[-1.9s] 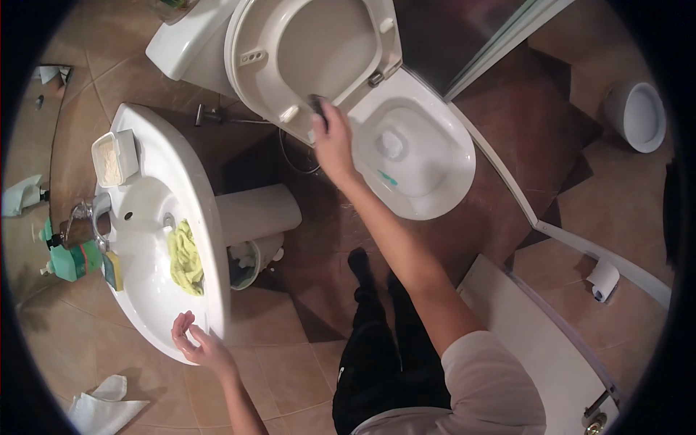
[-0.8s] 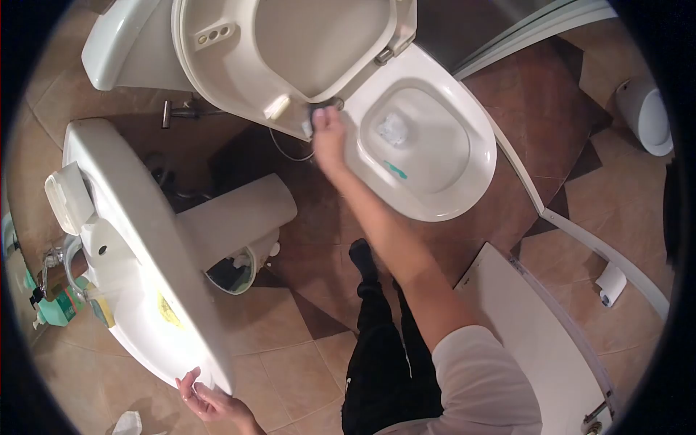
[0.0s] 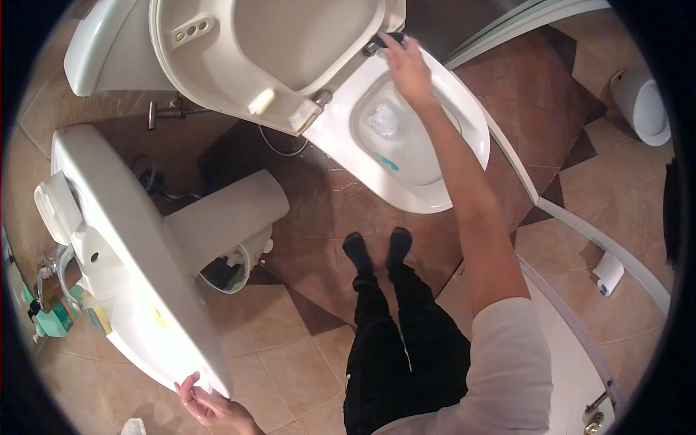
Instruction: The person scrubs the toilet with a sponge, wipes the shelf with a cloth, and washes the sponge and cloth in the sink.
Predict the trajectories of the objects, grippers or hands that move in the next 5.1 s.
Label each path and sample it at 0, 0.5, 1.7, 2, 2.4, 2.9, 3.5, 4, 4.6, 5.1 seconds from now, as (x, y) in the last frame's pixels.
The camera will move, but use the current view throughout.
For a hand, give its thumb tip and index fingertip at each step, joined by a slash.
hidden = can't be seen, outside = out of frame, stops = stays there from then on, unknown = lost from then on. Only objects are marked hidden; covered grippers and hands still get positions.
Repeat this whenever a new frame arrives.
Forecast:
black scouring sponge: (389, 40) (395, 205) (456, 152) (422, 184) (391, 267) (129, 286) (140, 272) (138, 277) (116, 309) (94, 308)
yellow cloth: (160, 316) (160, 316) (160, 316) (160, 316) (160, 316) (155, 306) (160, 305) (161, 310) (173, 302) (137, 322)
left hand: (193, 389)/(187, 379) (193, 389)/(191, 379) (192, 382)/(191, 374) (196, 382)/(191, 372) (200, 386)/(184, 374) (176, 320)/(150, 306) (155, 309)/(147, 296) (153, 311)/(143, 296) (150, 294)/(146, 283) (123, 304)/(127, 291)
right hand: (384, 55)/(377, 39) (400, 217)/(385, 203) (440, 168)/(448, 167) (416, 193)/(426, 188) (383, 306)/(371, 284) (111, 324)/(112, 306) (109, 291)/(115, 284) (110, 296)/(117, 295) (110, 338)/(103, 334) (122, 330)/(102, 316)

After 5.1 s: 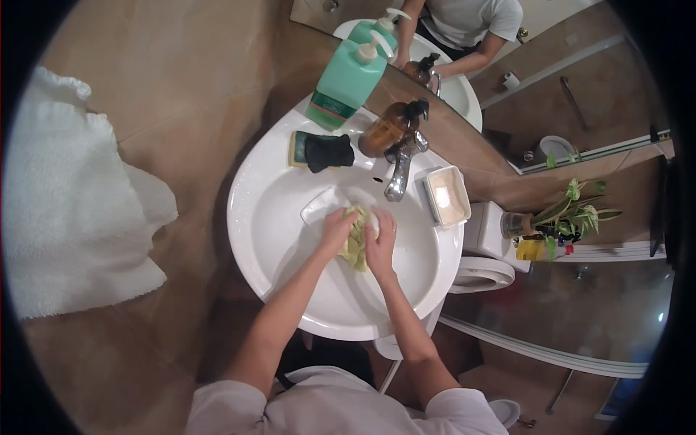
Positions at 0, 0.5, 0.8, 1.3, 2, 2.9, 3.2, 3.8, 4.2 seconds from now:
black scouring sponge: (328, 151) (328, 151) (328, 151) (328, 151) (328, 151) (371, 212) (363, 213) (376, 220) (382, 213)
yellow and green sponge: (301, 149) (301, 149) (301, 149) (301, 149) (301, 149) (358, 229) (356, 228) (360, 230) (361, 219)
yellow cloth: (355, 237) (355, 242) (347, 244) (357, 240) (357, 239) (350, 255) stops
left hand: (356, 215)/(355, 213) (357, 205)/(360, 211) (342, 212)/(335, 212) (350, 223)/(347, 209) (356, 219)/(346, 212) (358, 228)/(345, 217) (355, 230)/(344, 219) (354, 232)/(348, 215) (353, 226)/(348, 216)
right hand: (358, 227)/(365, 203) (371, 200)/(368, 208) (363, 191)/(355, 184) (384, 187)/(368, 175) (392, 188)/(381, 174) (380, 206)/(366, 197) (378, 191)/(362, 197) (384, 208)/(370, 204) (391, 206)/(378, 199)

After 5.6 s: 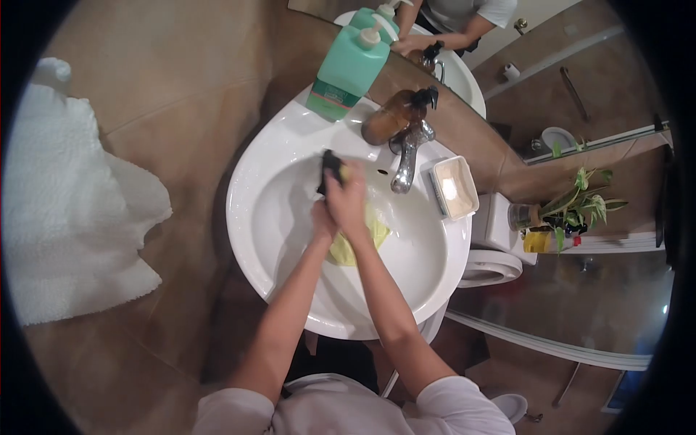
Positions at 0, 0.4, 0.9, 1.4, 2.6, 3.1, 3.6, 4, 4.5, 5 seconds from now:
black scouring sponge: (329, 172) (416, 242) (413, 257) (408, 252) (407, 261) (404, 266) (376, 228) (326, 159) (309, 146) (309, 146)
yellow and green sponge: (344, 173) (404, 274) (403, 285) (400, 281) (403, 289) (400, 294) (368, 258) (302, 181) (283, 164) (283, 164)
yellow cloth: (364, 236) (336, 218) (348, 219) (346, 215) (316, 211) (339, 207) (349, 238) stops
white lid with printed label: (329, 203) (329, 203) (329, 203) (329, 203) hidden hidden hidden hidden (340, 218) (377, 237)
left hand: (337, 198)/(334, 192) (314, 148)/(305, 128) (347, 170)/(350, 151) (363, 138)/(364, 116) (269, 196)/(262, 166) (358, 160)/(367, 139) (316, 209)/(314, 190) (312, 215)/(306, 203) (326, 217)/(327, 214) (358, 230)/(357, 224)
right hand: (330, 172)/(339, 158) (419, 237)/(417, 229) (415, 251)/(414, 243) (409, 248)/(408, 238) (407, 257)/(411, 248) (405, 264)/(408, 254) (381, 223)/(376, 213) (332, 153)/(327, 150) (349, 190)/(350, 187) (375, 233)/(374, 229)

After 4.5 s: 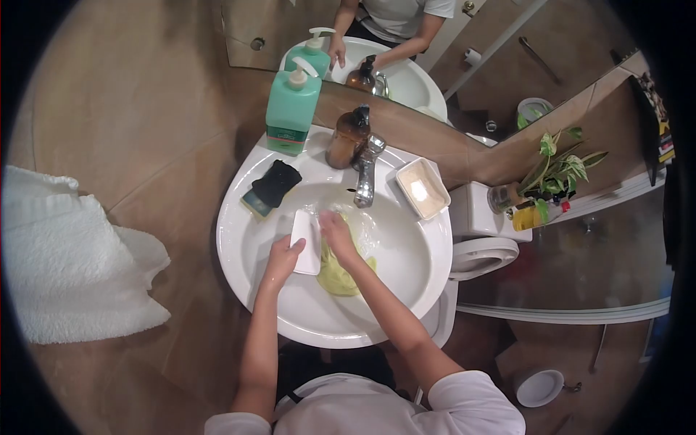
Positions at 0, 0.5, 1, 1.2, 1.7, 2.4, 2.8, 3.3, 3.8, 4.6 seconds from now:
white lid with printed label: (306, 241) (346, 251) (364, 262) (388, 247) (418, 181) (417, 187) (425, 196) (409, 246) (391, 283) (312, 292)
white tub of cleaning paste: (422, 188) (422, 188) (422, 188) (422, 188) (422, 188) (419, 190) (430, 200) (418, 249) (396, 285) (318, 293)
left hand: (303, 241)/(305, 239) (339, 247)/(339, 242) (359, 247)/(363, 250) (368, 236)/(373, 240) (403, 197)/(399, 194) (400, 183)/(394, 171) (403, 188)/(399, 173) (405, 229)/(404, 242) (397, 263)/(382, 274) (311, 274)/(302, 275)
right hand: (319, 214)/(323, 211) (354, 247)/(354, 244) (358, 284)/(372, 248) (377, 274)/(394, 233) (407, 209)/(421, 176) (445, 186)/(441, 191) (446, 203)/(452, 214) (470, 228)/(473, 226) (415, 233)/(411, 225) (291, 204)/(284, 180)

